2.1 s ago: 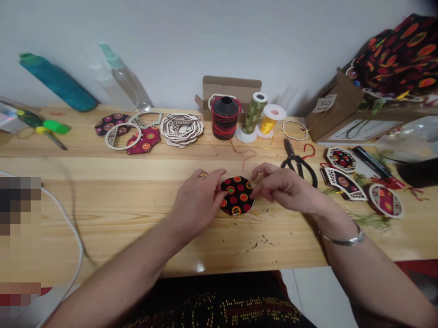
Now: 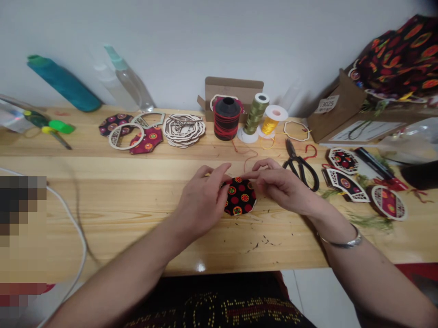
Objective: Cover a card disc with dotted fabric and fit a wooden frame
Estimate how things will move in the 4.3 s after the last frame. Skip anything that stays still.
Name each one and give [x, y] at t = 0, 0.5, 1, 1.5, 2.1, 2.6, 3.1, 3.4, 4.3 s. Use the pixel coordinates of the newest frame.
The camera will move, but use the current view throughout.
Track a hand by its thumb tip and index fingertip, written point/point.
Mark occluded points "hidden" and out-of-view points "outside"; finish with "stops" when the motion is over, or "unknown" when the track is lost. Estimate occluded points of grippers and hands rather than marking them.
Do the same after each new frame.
dotted fabric-covered disc: [239, 196] [239, 195] [237, 196] [237, 196] [236, 197] [236, 197] [237, 198] [233, 182] [233, 184]
left hand: [224, 183]/[230, 163] [225, 189]/[233, 168] [216, 178]/[220, 158] [213, 174]/[213, 150] [215, 174]/[214, 151] [214, 174]/[213, 151] [239, 182]/[238, 192] [231, 178]/[232, 176] [230, 171]/[234, 169]
right hand: [270, 187]/[263, 197] [272, 185]/[265, 196] [260, 184]/[252, 175] [231, 217]/[238, 165] [232, 213]/[236, 166] [235, 211]/[233, 163] [240, 220]/[225, 157] [242, 179]/[241, 132] [238, 173]/[241, 178]

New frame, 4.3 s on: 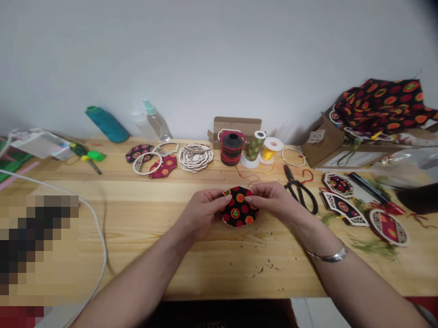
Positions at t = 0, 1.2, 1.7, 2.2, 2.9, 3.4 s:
dotted fabric-covered disc: [239, 207] [247, 215] [242, 206] [240, 211] [235, 210] [235, 210]
left hand: [237, 196]/[239, 193] [245, 211]/[249, 207] [242, 204]/[245, 200] [242, 203]/[242, 198] [239, 201]/[239, 198] [242, 204]/[242, 200]
right hand: [243, 197]/[246, 201] [246, 189]/[249, 203] [255, 175]/[246, 194] [245, 192]/[248, 202] [244, 193]/[248, 204] [251, 181]/[245, 199]

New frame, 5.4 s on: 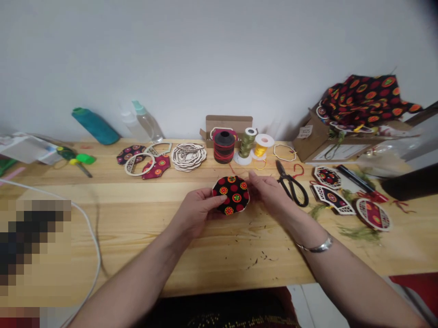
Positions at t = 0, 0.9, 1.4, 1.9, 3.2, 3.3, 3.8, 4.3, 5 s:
dotted fabric-covered disc: [231, 195] [225, 196] [227, 198] [229, 201] [222, 190] [222, 188] [220, 188] [223, 186] [216, 183]
black scissors: [288, 181] [288, 181] [288, 181] [288, 181] [288, 181] [288, 181] [285, 182] [283, 177] [256, 181]
left hand: [230, 197]/[231, 194] [226, 192]/[227, 189] [230, 193]/[230, 189] [232, 196]/[233, 193] [226, 192]/[228, 183] [225, 191]/[226, 180] [221, 192]/[222, 180] [224, 189]/[225, 181] [217, 185]/[220, 174]
right hand: [246, 171]/[241, 192] [242, 177]/[240, 196] [235, 188]/[240, 198] [236, 186]/[238, 195] [249, 170]/[250, 182] [261, 171]/[259, 176] [290, 189]/[289, 186] [269, 184]/[270, 173] [243, 186]/[244, 189]

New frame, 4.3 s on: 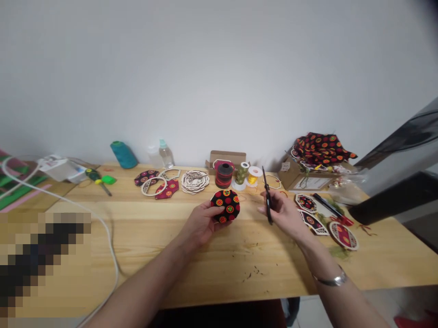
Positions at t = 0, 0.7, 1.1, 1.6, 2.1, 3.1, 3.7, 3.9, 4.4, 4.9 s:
dotted fabric-covered disc: [225, 206] [220, 203] [222, 203] [219, 200] stops
black scissors: [268, 198] [250, 199] [251, 199] [246, 193] [246, 201] stops
left hand: [226, 208]/[227, 202] [221, 204]/[224, 196] [222, 204]/[225, 196] [221, 201]/[222, 193] stops
right hand: [260, 205]/[261, 197] [241, 206]/[241, 209] [247, 202]/[241, 212] [242, 198]/[235, 204] [239, 207]/[238, 215] [239, 210]/[240, 220] [239, 211]/[240, 220] [240, 212]/[240, 220] [240, 211]/[242, 221] [242, 208]/[243, 222]

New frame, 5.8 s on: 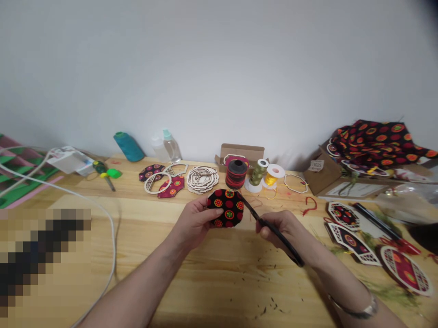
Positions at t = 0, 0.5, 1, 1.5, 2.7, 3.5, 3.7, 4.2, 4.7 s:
dotted fabric-covered disc: [225, 208] [225, 207] [225, 207] [225, 208] [228, 210] [229, 212] [229, 212] [237, 225] [244, 256]
black scissors: [267, 226] [267, 224] [266, 224] [266, 224] [262, 217] [262, 216] [261, 215] [276, 202] [264, 216]
left hand: [227, 211]/[229, 199] [226, 211]/[228, 199] [226, 210]/[228, 199] [226, 210]/[228, 198] [230, 212]/[231, 203] [231, 214]/[232, 204] [231, 214]/[231, 203] [237, 227]/[241, 215] [241, 256]/[249, 217]
right hand: [253, 228]/[264, 240] [253, 229]/[266, 238] [253, 230]/[265, 237] [254, 229]/[265, 238] [252, 224]/[266, 221] [252, 222]/[268, 223] [253, 221]/[269, 224] [257, 217]/[267, 214] [250, 242]/[254, 231]

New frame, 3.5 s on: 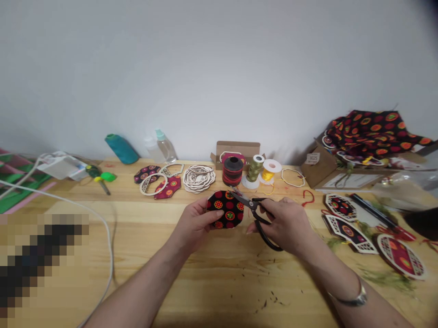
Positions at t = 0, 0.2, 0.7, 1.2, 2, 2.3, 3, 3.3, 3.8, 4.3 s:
dotted fabric-covered disc: [225, 210] [225, 209] [234, 222] [243, 253] [240, 218] [236, 218] [238, 230] [242, 242] [240, 246] [241, 228]
black scissors: [259, 212] [259, 211] [272, 197] [261, 212] [270, 199] [269, 199] [268, 202] [261, 209] [259, 211] [269, 200]
left hand: [227, 212]/[229, 201] [227, 212]/[228, 201] [234, 224]/[238, 212] [240, 253]/[247, 213] [239, 222]/[245, 212] [237, 220]/[240, 208] [238, 231]/[241, 216] [244, 249]/[244, 230] [244, 227]/[246, 234] [230, 207]/[243, 215]
right hand: [249, 218]/[265, 218] [250, 217]/[267, 219] [253, 213]/[264, 209] [247, 238]/[252, 227] [248, 210]/[256, 207] [246, 210]/[255, 207] [245, 216]/[254, 212] [243, 229]/[252, 222] [242, 234]/[249, 225] [246, 215]/[254, 211]

